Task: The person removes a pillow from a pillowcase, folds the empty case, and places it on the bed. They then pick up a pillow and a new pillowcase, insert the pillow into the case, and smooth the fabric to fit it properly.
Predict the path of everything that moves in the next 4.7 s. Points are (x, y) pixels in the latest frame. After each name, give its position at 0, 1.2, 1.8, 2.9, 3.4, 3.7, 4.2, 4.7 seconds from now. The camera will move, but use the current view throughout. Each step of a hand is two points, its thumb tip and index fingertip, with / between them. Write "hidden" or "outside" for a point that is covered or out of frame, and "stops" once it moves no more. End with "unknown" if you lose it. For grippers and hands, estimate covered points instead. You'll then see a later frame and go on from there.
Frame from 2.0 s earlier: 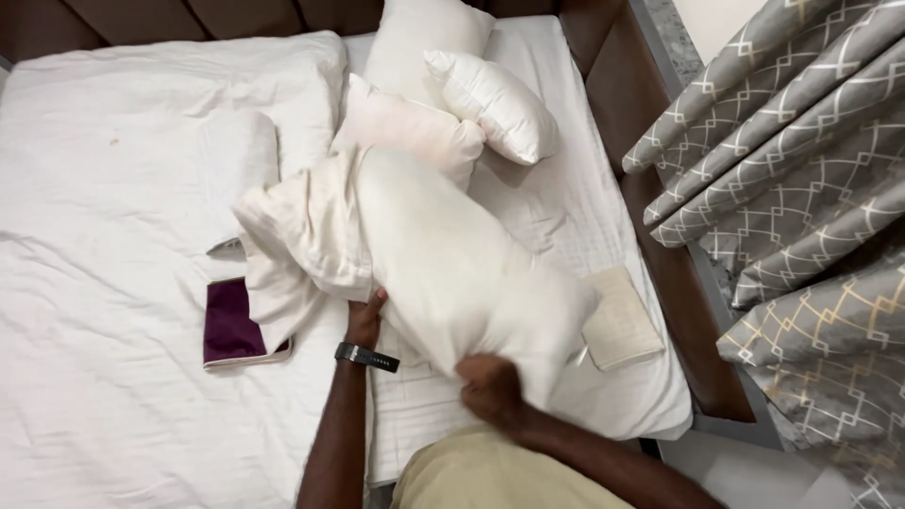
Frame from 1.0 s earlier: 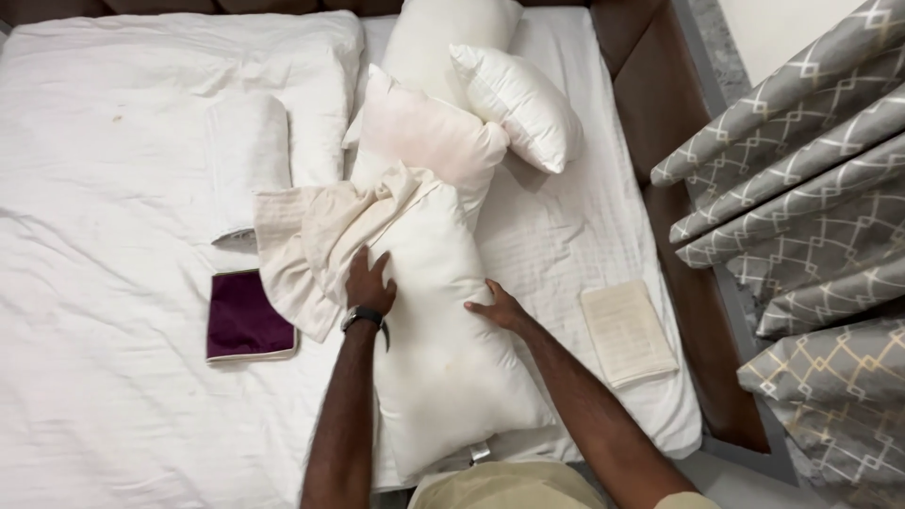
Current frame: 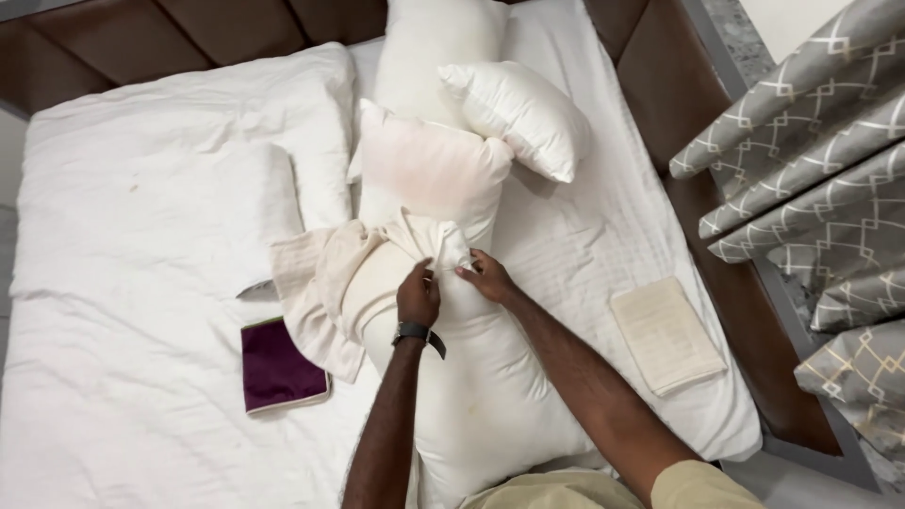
long white pillow: (467, 361) (460, 427) (475, 388) (452, 369) (449, 382) (459, 381) (446, 386) (426, 398)
cream striped pillowcase: (339, 280) (371, 323) (429, 302) (414, 282) (413, 315) (418, 317) (400, 302) (362, 304)
left hand: (436, 280)/(435, 265) (439, 337)/(434, 324) (524, 383)/(528, 372) (396, 368)/(395, 349) (401, 447)/(412, 417) (452, 456)/(430, 409) (451, 439)/(400, 387) (374, 386)/(351, 383)
right hand: (455, 269)/(468, 250) (443, 328)/(434, 327) (489, 311)/(499, 292) (464, 330)/(463, 313) (510, 379)/(507, 378) (514, 373)/(527, 368) (469, 409)/(491, 411) (444, 480)/(444, 467)

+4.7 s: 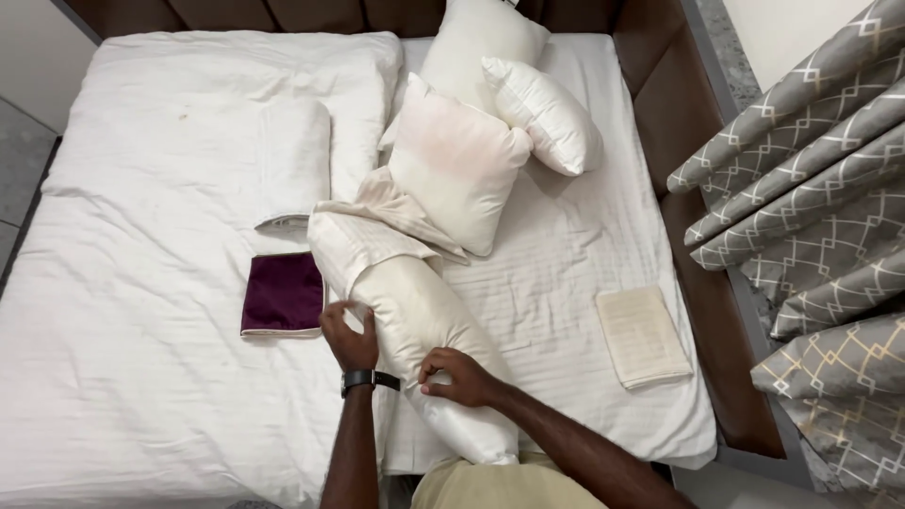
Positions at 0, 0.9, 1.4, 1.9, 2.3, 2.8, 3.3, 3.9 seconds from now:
long white pillow: (417, 325) (430, 337) (433, 330) (426, 341) (434, 330) (434, 328) (447, 274) (450, 314)
cream striped pillowcase: (373, 238) (381, 249) (395, 279) (383, 290) (410, 294) (390, 283) (413, 187) (456, 252)
left hand: (371, 309)/(350, 303) (399, 320)/(396, 319) (431, 390)/(431, 384) (427, 391)/(426, 388) (442, 411)/(436, 410) (439, 386)/(434, 384) (393, 351)/(387, 326) (424, 333)/(410, 303)
right hand: (422, 394)/(424, 384) (414, 270)/(410, 267) (470, 317)/(466, 304) (463, 317)/(455, 310) (504, 337)/(505, 331) (487, 329)/(483, 336) (511, 326)/(509, 335) (510, 302)/(523, 303)

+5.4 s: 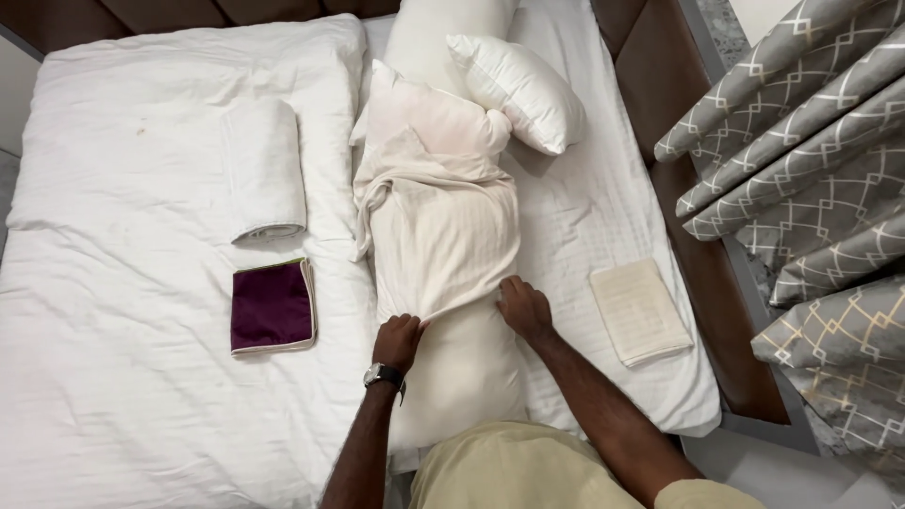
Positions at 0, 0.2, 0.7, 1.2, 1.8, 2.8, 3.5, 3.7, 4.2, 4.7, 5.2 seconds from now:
long white pillow: (445, 308) (446, 313) (451, 317) (432, 324) (421, 320) (432, 295) (428, 315) (418, 322) (417, 329) (418, 272) (438, 270)
cream striped pillowcase: (438, 238) (440, 239) (448, 255) (414, 268) (398, 266) (386, 238) (393, 291) (370, 290) (358, 283) (404, 215) (413, 220)
left hand: (427, 324)/(415, 332) (421, 331)/(417, 319) (391, 345)/(392, 334) (390, 394)/(391, 387) (439, 352)/(404, 319) (434, 327)/(427, 324) (451, 399)/(449, 389) (424, 386)/(402, 368) (419, 373)/(378, 354) (407, 322)/(380, 301) (437, 319)/(422, 297)
right hand: (500, 300)/(504, 286) (500, 295)/(501, 289) (514, 353)/(510, 351) (510, 347)/(512, 342) (477, 353)/(495, 360) (460, 268)/(451, 260) (513, 310)/(517, 308) (517, 308)/(518, 323) (510, 292)/(509, 314) (465, 395)/(477, 397) (502, 271)/(487, 254)

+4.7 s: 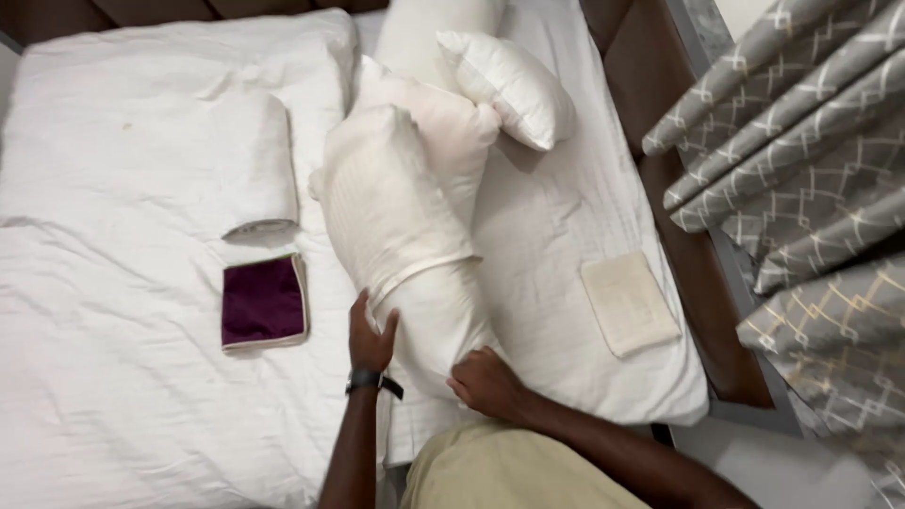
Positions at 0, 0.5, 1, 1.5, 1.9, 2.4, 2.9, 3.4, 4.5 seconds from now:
long white pillow: (407, 262) (427, 261) (433, 266) (422, 289) (429, 297) (422, 288) (420, 295) (406, 310) (428, 316)
cream striped pillowcase: (393, 205) (402, 211) (412, 224) (391, 266) (385, 253) (394, 228) (389, 251) (390, 290) (385, 272)
left hand: (396, 312)/(369, 291) (426, 310)/(411, 289) (417, 338)/(419, 338) (431, 383)/(432, 383) (462, 345)/(408, 316) (411, 302)/(405, 292) (419, 337)/(414, 332) (441, 391)/(428, 397) (401, 355)/(396, 341)
right hand: (452, 382)/(465, 383) (489, 262)/(475, 245) (496, 287)/(494, 284) (519, 309)/(536, 296) (498, 304)/(513, 323) (446, 346)/(443, 334) (458, 304)/(462, 303) (482, 331)/(486, 322) (492, 312)/(497, 315)

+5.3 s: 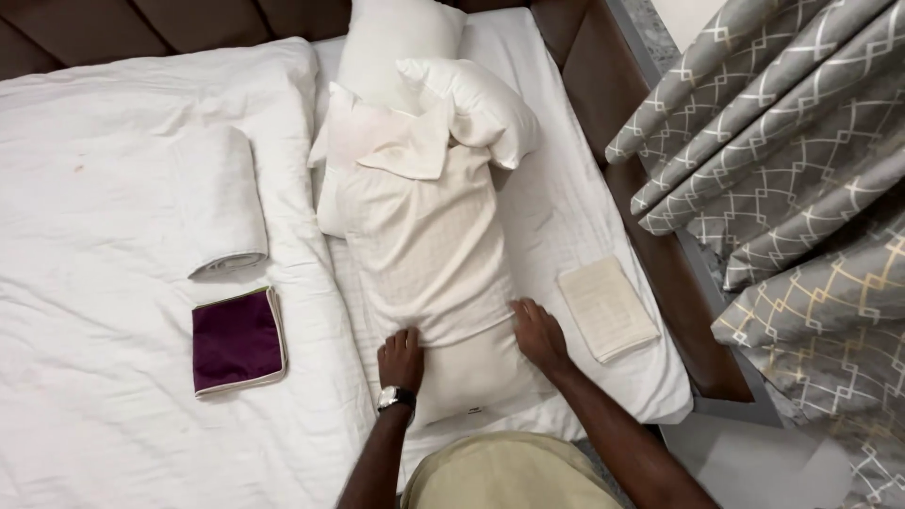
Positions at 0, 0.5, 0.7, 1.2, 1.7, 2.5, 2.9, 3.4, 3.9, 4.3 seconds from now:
long white pillow: (438, 280) (444, 291) (448, 300) (481, 309) (482, 301) (493, 323) (503, 325) (482, 326) (475, 317) (477, 316)
cream striped pillowcase: (427, 238) (439, 259) (444, 272) (482, 273) (482, 271) (500, 289) (513, 290) (480, 283) (469, 274) (476, 282)
left hand: (421, 352)/(415, 331) (420, 385)/(419, 386) (413, 398)/(414, 398) (424, 399)/(426, 402) (436, 339)/(417, 314) (444, 249)/(431, 244) (491, 318)/(484, 317) (424, 302)/(418, 301) (427, 380)/(419, 364) (432, 383)/(431, 364)
right hand: (516, 326)/(515, 304) (526, 354)/(518, 350) (531, 373)/(524, 371) (524, 358)/(528, 362) (488, 273)/(490, 266) (509, 372)/(508, 368) (571, 238)/(575, 246) (499, 184)/(496, 156) (516, 333)/(523, 320) (535, 357)/(531, 358)

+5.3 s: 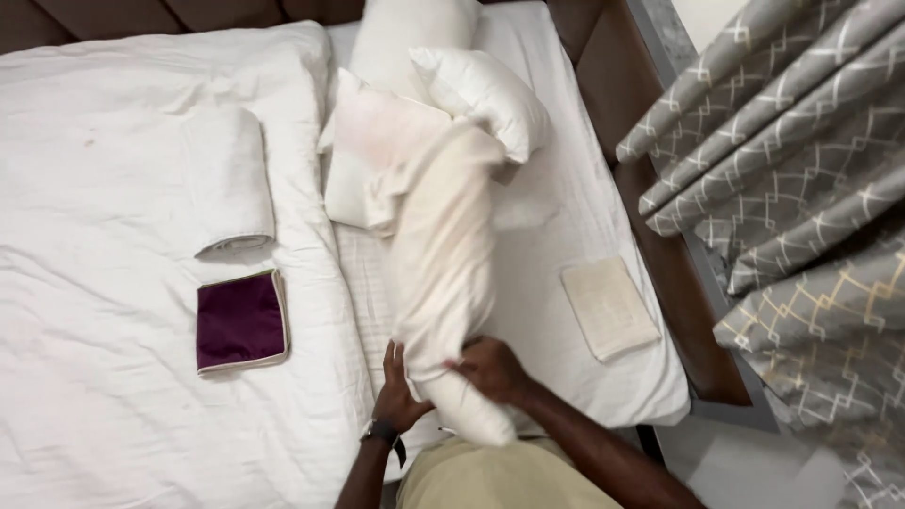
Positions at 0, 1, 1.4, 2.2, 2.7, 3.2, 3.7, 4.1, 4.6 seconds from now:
long white pillow: (441, 283) (372, 328) (380, 336) (399, 327) (387, 322) (365, 306) (384, 303) (390, 273) (385, 298)
cream striped pillowcase: (438, 252) (337, 290) (361, 312) (393, 317) (374, 308) (349, 288) (363, 284) (375, 254) (360, 270)
left hand: (446, 401)/(399, 338) (385, 376)/(369, 362) (400, 420)/(399, 408) (421, 430)/(409, 435) (443, 423)/(384, 410) (418, 388)/(377, 349) (467, 385)/(417, 327) (470, 337)/(451, 321) (459, 343)/(442, 321)
right hand: (449, 360)/(469, 365) (402, 331)/(402, 330) (460, 388)/(453, 379) (488, 374)/(492, 370) (465, 377)/(468, 367) (427, 404)/(457, 400) (451, 353)/(435, 345) (488, 322)/(483, 316) (465, 353)/(470, 312)

